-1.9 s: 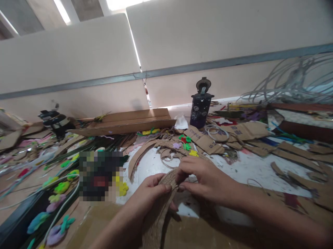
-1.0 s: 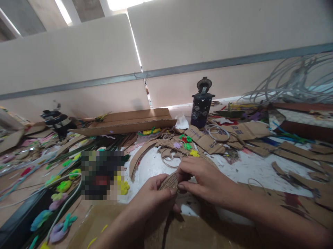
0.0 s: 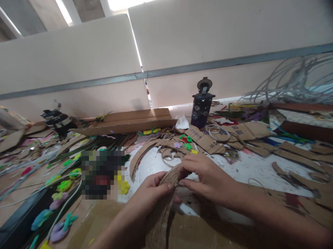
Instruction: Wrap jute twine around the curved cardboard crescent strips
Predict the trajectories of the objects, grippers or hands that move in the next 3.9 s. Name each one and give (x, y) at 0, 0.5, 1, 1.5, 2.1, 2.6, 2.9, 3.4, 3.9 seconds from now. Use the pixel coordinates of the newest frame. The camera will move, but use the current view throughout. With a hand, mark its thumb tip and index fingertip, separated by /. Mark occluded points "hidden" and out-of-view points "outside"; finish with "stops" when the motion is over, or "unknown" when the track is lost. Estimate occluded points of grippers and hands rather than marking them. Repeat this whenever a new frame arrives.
twine-wrapped cardboard crescent: (164, 196) (167, 194) (162, 187) (165, 179) (167, 181) (166, 177) (166, 177) (166, 179) (168, 179)
left hand: (178, 189)/(181, 181) (183, 192)/(183, 187) (175, 183)/(172, 170) (176, 184)/(177, 173) (182, 186)/(178, 179) (178, 183)/(175, 180) (180, 183)/(176, 179) (177, 182)/(173, 175) (183, 185)/(179, 177)
right hand: (182, 180)/(183, 182) (181, 181)/(185, 183) (181, 173)/(183, 174) (181, 176)/(183, 178) (181, 174)/(183, 177) (180, 175)/(182, 178) (181, 175)/(182, 178) (181, 170)/(182, 156) (178, 177)/(178, 180)

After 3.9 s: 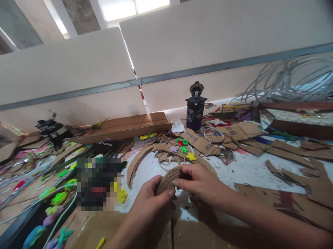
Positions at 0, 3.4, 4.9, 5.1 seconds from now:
twine-wrapped cardboard crescent: (165, 185) (154, 209) (159, 211) (160, 211)
red and yellow handled scissors: hidden (314, 243) (197, 194) (197, 194)
left hand: (179, 190)/(175, 182) (163, 183)/(159, 182) (170, 188)/(170, 191) (171, 188)/(170, 192)
right hand: (175, 182)/(175, 185) outside/(266, 210) (203, 200)/(186, 187) (205, 200)/(187, 187)

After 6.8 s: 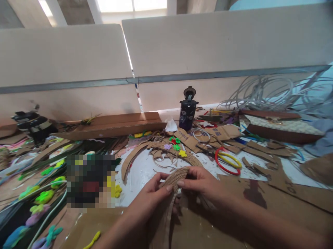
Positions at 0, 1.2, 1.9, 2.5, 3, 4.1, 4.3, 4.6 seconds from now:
twine-wrapped cardboard crescent: (164, 201) (172, 189) (168, 187) (172, 186) (170, 203) (177, 193) (178, 193) (179, 189)
left hand: (176, 186)/(176, 181) (182, 192)/(182, 185) (178, 192)/(176, 187) (179, 191)/(177, 190) (175, 190)/(176, 191) (178, 189)/(182, 196) (181, 192)/(178, 200) (174, 183)/(175, 194)
right hand: (178, 185)/(173, 180) (184, 175)/(180, 177) (189, 165)/(187, 165) (189, 186)/(190, 184) (187, 197)/(178, 186) (185, 193)/(178, 183) (185, 190)/(182, 190) (185, 185)/(186, 188)

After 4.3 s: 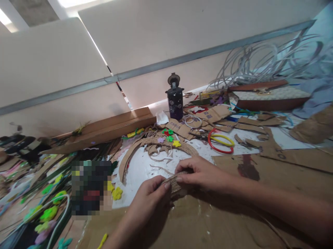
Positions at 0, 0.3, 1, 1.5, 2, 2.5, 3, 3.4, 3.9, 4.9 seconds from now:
twine-wrapped cardboard crescent: (173, 185) (173, 181) (171, 172) (170, 167) (170, 174) (171, 174) (172, 175) (167, 166) (164, 162) (161, 165)
left hand: (175, 183)/(174, 191) (167, 176)/(170, 186) (164, 175)/(164, 181) (163, 176)/(160, 182) (164, 175)/(164, 180) (165, 177)/(166, 182) (168, 180)/(173, 181) (159, 172)/(160, 170) (155, 167)/(157, 169) (153, 168)/(152, 168)
right hand: (180, 180)/(177, 181) (179, 175)/(181, 178) (178, 165)/(184, 171) (179, 160)/(183, 166) (178, 169)/(180, 172) (178, 168)/(183, 175) (177, 168)/(180, 174) (178, 164)/(185, 169) (178, 158)/(183, 164) (181, 164)/(177, 156)

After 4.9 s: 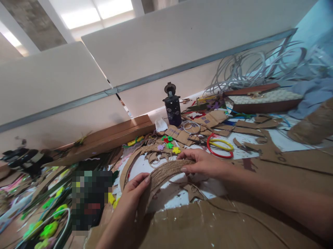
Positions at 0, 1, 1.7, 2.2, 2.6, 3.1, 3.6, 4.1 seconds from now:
twine-wrapped cardboard crescent: (162, 174) (161, 168) (144, 142) (142, 142) (154, 151) (157, 156) (161, 161) (155, 152)
left hand: (154, 177)/(153, 177) (154, 177)/(153, 178) (126, 166)/(126, 165) (131, 174)/(131, 167) (137, 179)/(136, 169) (141, 175)/(141, 173) (153, 181)/(148, 177) (145, 177)/(140, 166)
right hand: (181, 172)/(178, 163) (180, 162)/(183, 164) (178, 161)/(176, 160) (169, 174)/(167, 176) (165, 178)/(166, 177) (163, 185)/(164, 183) (167, 177)/(165, 180) (175, 182)/(172, 182)

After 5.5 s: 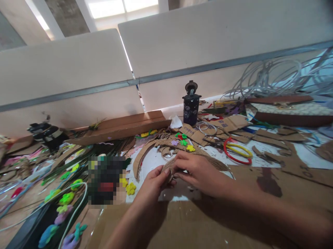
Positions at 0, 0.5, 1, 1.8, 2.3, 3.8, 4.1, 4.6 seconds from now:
left hand: (174, 170)/(174, 170) (174, 172)/(174, 169) (177, 183)/(178, 172) (180, 182)/(177, 173) (179, 181)/(177, 172) (183, 179)/(178, 177) (180, 179)/(175, 177) (178, 177)/(173, 177)
right hand: (176, 172)/(176, 175) (177, 172)/(177, 175) (177, 172)/(177, 173) (176, 170)/(175, 171) (178, 167)/(180, 171) (181, 173)/(175, 167) (183, 173)/(173, 166) (182, 174)/(174, 163)

